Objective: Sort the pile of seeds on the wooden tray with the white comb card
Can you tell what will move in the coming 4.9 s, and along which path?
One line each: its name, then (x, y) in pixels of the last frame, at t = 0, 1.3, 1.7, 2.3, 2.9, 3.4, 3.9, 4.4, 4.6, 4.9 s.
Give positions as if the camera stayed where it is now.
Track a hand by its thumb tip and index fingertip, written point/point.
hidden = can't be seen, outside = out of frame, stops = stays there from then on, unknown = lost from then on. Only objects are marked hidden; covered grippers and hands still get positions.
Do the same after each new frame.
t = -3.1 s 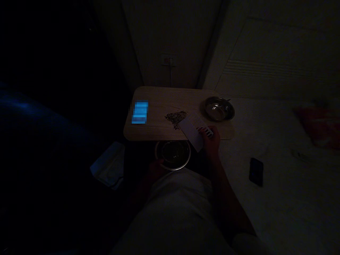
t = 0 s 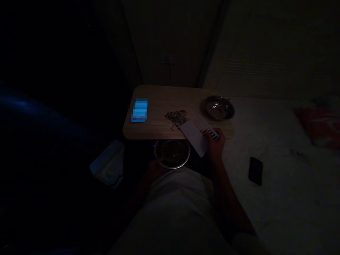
right hand: (206, 132)/(209, 134) (206, 133)/(209, 136) (213, 133)/(217, 135) (213, 135)/(216, 137) (211, 133)/(214, 135) (208, 133)/(211, 136) stops

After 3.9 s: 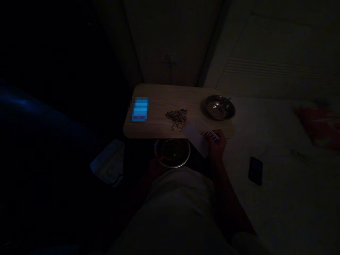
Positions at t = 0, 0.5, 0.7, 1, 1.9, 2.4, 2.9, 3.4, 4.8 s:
white comb card: (200, 137) (198, 138) (202, 136) (200, 136) (192, 140) (193, 137) (193, 135) (191, 135) (186, 130)
right hand: (207, 134)/(210, 136) (207, 134)/(210, 137) (210, 133)/(213, 135) (208, 133)/(211, 135) (201, 137)/(204, 138) (201, 134)/(203, 136) (200, 133)/(202, 135) (199, 133)/(202, 135) (192, 128)/(195, 128)

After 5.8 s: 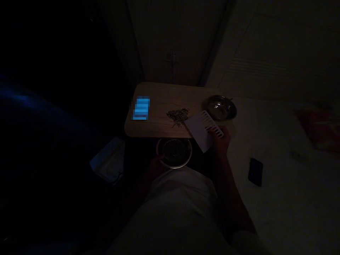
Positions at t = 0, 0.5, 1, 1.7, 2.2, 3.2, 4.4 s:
white comb card: (203, 130) (189, 138) (199, 139) (204, 128) (194, 127) (195, 129) (197, 133)
right hand: (210, 130)/(214, 131) (195, 137)/(199, 140) (205, 137)/(211, 141) (212, 128)/(216, 126) (201, 129)/(199, 127) (202, 132)/(201, 129) (203, 132)/(203, 131)

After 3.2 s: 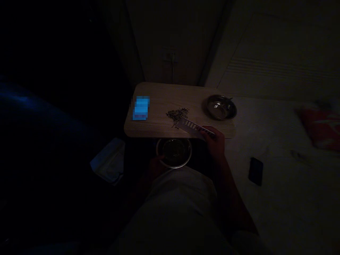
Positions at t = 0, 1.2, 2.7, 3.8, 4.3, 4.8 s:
white comb card: (194, 128) (197, 133) (201, 132) (203, 135) (201, 135) (198, 132)
right hand: (201, 132)/(200, 129) (202, 132)/(202, 130) (207, 131)/(207, 130) (209, 133)/(210, 132) (207, 134)/(208, 133) (204, 131)/(204, 130)

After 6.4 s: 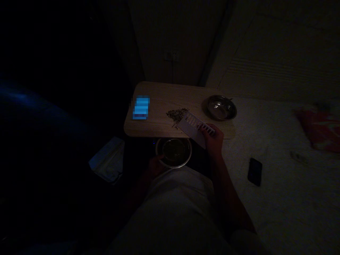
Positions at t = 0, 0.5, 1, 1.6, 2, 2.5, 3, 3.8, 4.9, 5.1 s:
white comb card: (195, 130) (195, 132) (198, 134) (195, 133) (200, 133) (193, 135) (197, 132) (204, 133) (209, 134) (208, 133)
right hand: (201, 129)/(202, 128) (201, 130)/(201, 130) (203, 133)/(204, 132) (202, 132)/(203, 131) (206, 131)/(208, 131) (201, 132)/(201, 132) (204, 131)/(205, 131) (212, 132)/(215, 137) (216, 133)/(221, 139) (215, 132)/(220, 138)

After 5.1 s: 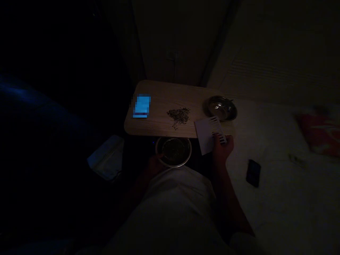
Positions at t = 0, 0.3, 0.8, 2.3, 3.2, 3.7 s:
white comb card: (209, 135) (203, 134) (207, 133) (195, 133) (193, 131) (190, 132)
right hand: (216, 134)/(221, 139) (210, 133)/(215, 139) (214, 132)/(218, 137) (203, 132)/(205, 135) (200, 133)/(202, 134) (197, 134)/(197, 135)

